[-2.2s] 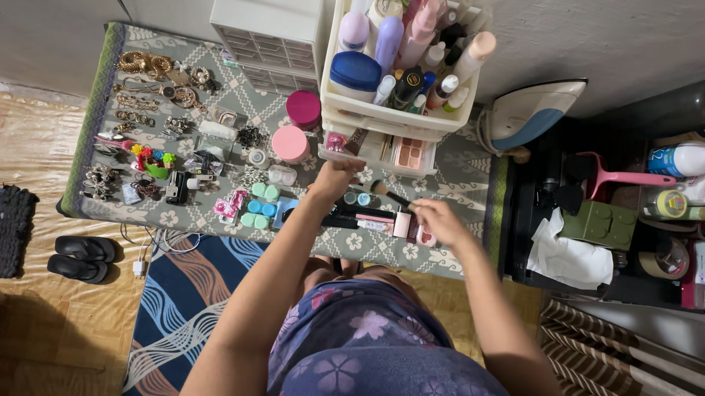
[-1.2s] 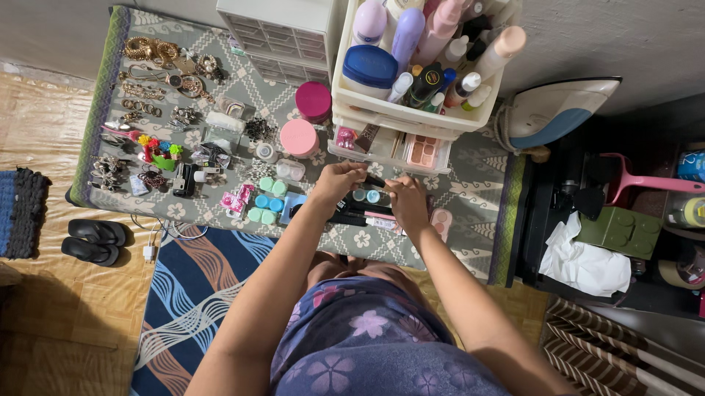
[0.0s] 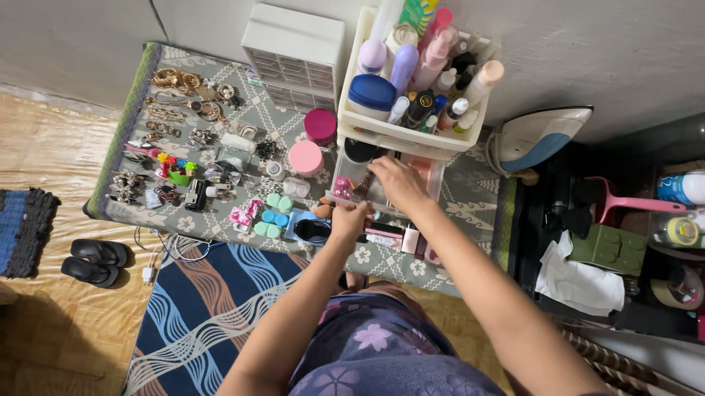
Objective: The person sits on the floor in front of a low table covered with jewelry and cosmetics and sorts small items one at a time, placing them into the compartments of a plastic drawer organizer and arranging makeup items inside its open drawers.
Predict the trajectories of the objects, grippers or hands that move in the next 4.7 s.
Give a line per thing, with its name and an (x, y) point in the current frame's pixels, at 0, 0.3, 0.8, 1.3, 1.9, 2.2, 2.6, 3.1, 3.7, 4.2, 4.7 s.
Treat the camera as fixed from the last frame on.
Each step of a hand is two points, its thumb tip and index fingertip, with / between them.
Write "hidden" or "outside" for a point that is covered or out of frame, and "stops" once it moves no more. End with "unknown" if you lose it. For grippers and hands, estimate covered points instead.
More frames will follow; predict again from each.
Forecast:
clear plastic drawer: (386, 183) (386, 183) (383, 177) (390, 163) (390, 164) (391, 163) (390, 163) (388, 169) (387, 183) stops
brown cosmetic tube: (365, 183) (365, 184) (408, 161) (389, 200) (383, 190) (378, 194) (379, 195) (377, 196) hidden hidden hidden
round black-lidded powder jar: (360, 150) (360, 150) (360, 150) (360, 150) (360, 150) (360, 150) (360, 150) (360, 150) (360, 150) (360, 164) (376, 170)
left hand: (369, 202)/(373, 211) (370, 202)/(375, 212) (374, 189)/(378, 200) (378, 165)/(381, 174) (377, 169)/(379, 178) (378, 167)/(379, 178) (376, 169)/(379, 178) (374, 178)/(378, 186) (373, 205)/(374, 215) (373, 207)/(376, 216) (373, 201)/(375, 211)
right hand: (382, 175)/(370, 166) (374, 180)/(369, 178) (402, 184)/(414, 168) (393, 218)/(395, 200) (384, 199)/(382, 182) (382, 204)/(377, 186) (389, 206)/(386, 189) (400, 197)/(396, 189) (368, 177)/(369, 144) (358, 185)/(365, 160) (368, 187)/(381, 154)

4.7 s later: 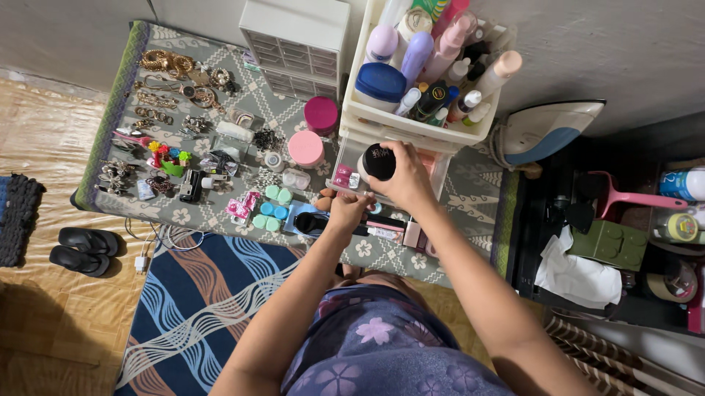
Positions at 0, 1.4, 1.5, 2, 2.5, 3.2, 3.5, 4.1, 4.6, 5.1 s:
round black-lidded powder jar: (379, 163) (292, 121) (292, 122) (286, 118) stops
small pink plastic piece: (345, 172) (345, 172) (345, 172) (345, 172) (345, 172) (348, 160) (353, 152) (316, 197) stops
left hand: (373, 193)/(375, 203) (381, 206)/(382, 213) (379, 203)/(381, 208) (353, 197)/(360, 197) (353, 186)/(354, 194) (344, 189)/(347, 191) (314, 181)/(316, 184) (289, 207)/(294, 207) (303, 215)/(307, 214) (312, 204)/(316, 205)
right hand: (369, 179)/(383, 145) (299, 143)/(292, 109) (299, 143)/(291, 110) (295, 139)/(289, 111) (373, 163)/(369, 156) (344, 163)/(347, 153) (354, 158)/(356, 149) (320, 202)/(317, 192) (317, 195)/(317, 188) (339, 173)/(337, 168)

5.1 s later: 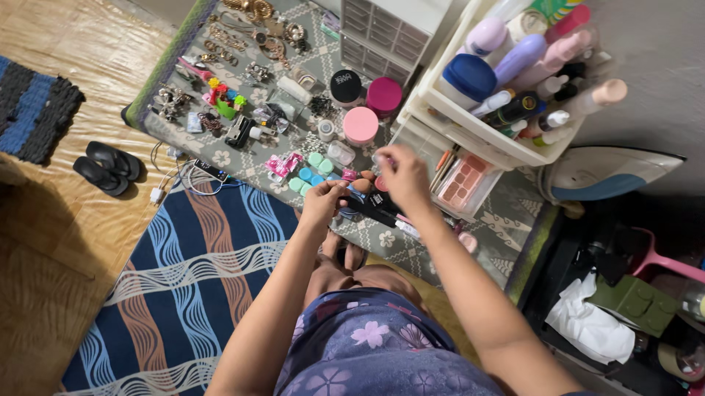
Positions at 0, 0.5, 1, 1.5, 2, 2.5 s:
small pink plastic piece: (391, 155) (395, 151) (399, 158) (343, 172) (345, 176) hidden
left hand: (343, 183)/(347, 185) (348, 177)/(351, 182) (333, 166)/(339, 166) (317, 178)/(322, 179) (329, 175)/(335, 176) (353, 164)/(358, 165)
right hand: (381, 159)/(380, 154) (387, 158)/(391, 149) (398, 146)/(394, 140) (344, 177)/(342, 169) (350, 177)/(344, 167) (423, 158)/(421, 150)

